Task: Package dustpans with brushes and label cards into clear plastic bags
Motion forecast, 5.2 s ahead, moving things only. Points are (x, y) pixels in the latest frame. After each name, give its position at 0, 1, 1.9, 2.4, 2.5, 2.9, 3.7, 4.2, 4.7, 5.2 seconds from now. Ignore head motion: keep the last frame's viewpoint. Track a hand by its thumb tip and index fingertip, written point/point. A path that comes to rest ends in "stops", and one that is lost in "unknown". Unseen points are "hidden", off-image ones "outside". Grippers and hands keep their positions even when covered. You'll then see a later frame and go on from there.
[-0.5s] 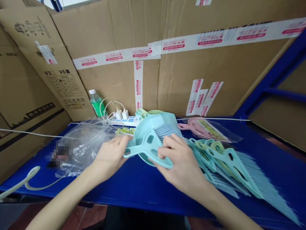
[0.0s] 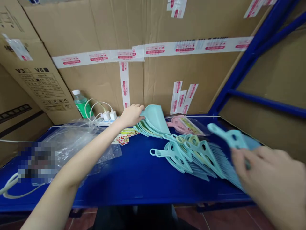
teal plastic dustpan: (154, 118) (169, 121) (153, 120) (156, 120) (156, 119) (157, 118) (165, 120) (170, 121) (164, 121) (159, 120)
teal hand brush: (238, 142) (219, 153) (215, 154) (215, 154) (215, 154) (215, 154) (215, 154) hidden hidden hidden
bagged pink dustpan and brush set: (186, 125) (186, 125) (186, 125) (186, 125) (186, 125) (186, 125) (184, 115) (152, 103) (132, 106) (129, 116)
left hand: (143, 117)/(142, 112) (178, 125)/(177, 120) (147, 132)/(154, 123) (155, 133)/(159, 124) (156, 133)/(160, 123) (161, 134)/(160, 126) (168, 115)/(165, 113) (133, 111)/(130, 116) (105, 122)/(106, 124) (103, 127)/(102, 132)
right hand: (224, 147)/(233, 164) (208, 162)/(209, 147) (208, 163)/(209, 147) (208, 164)/(209, 147) (208, 164)/(208, 147) (208, 164)/(208, 146) (212, 164)/(210, 147) (187, 130)/(183, 129) unknown

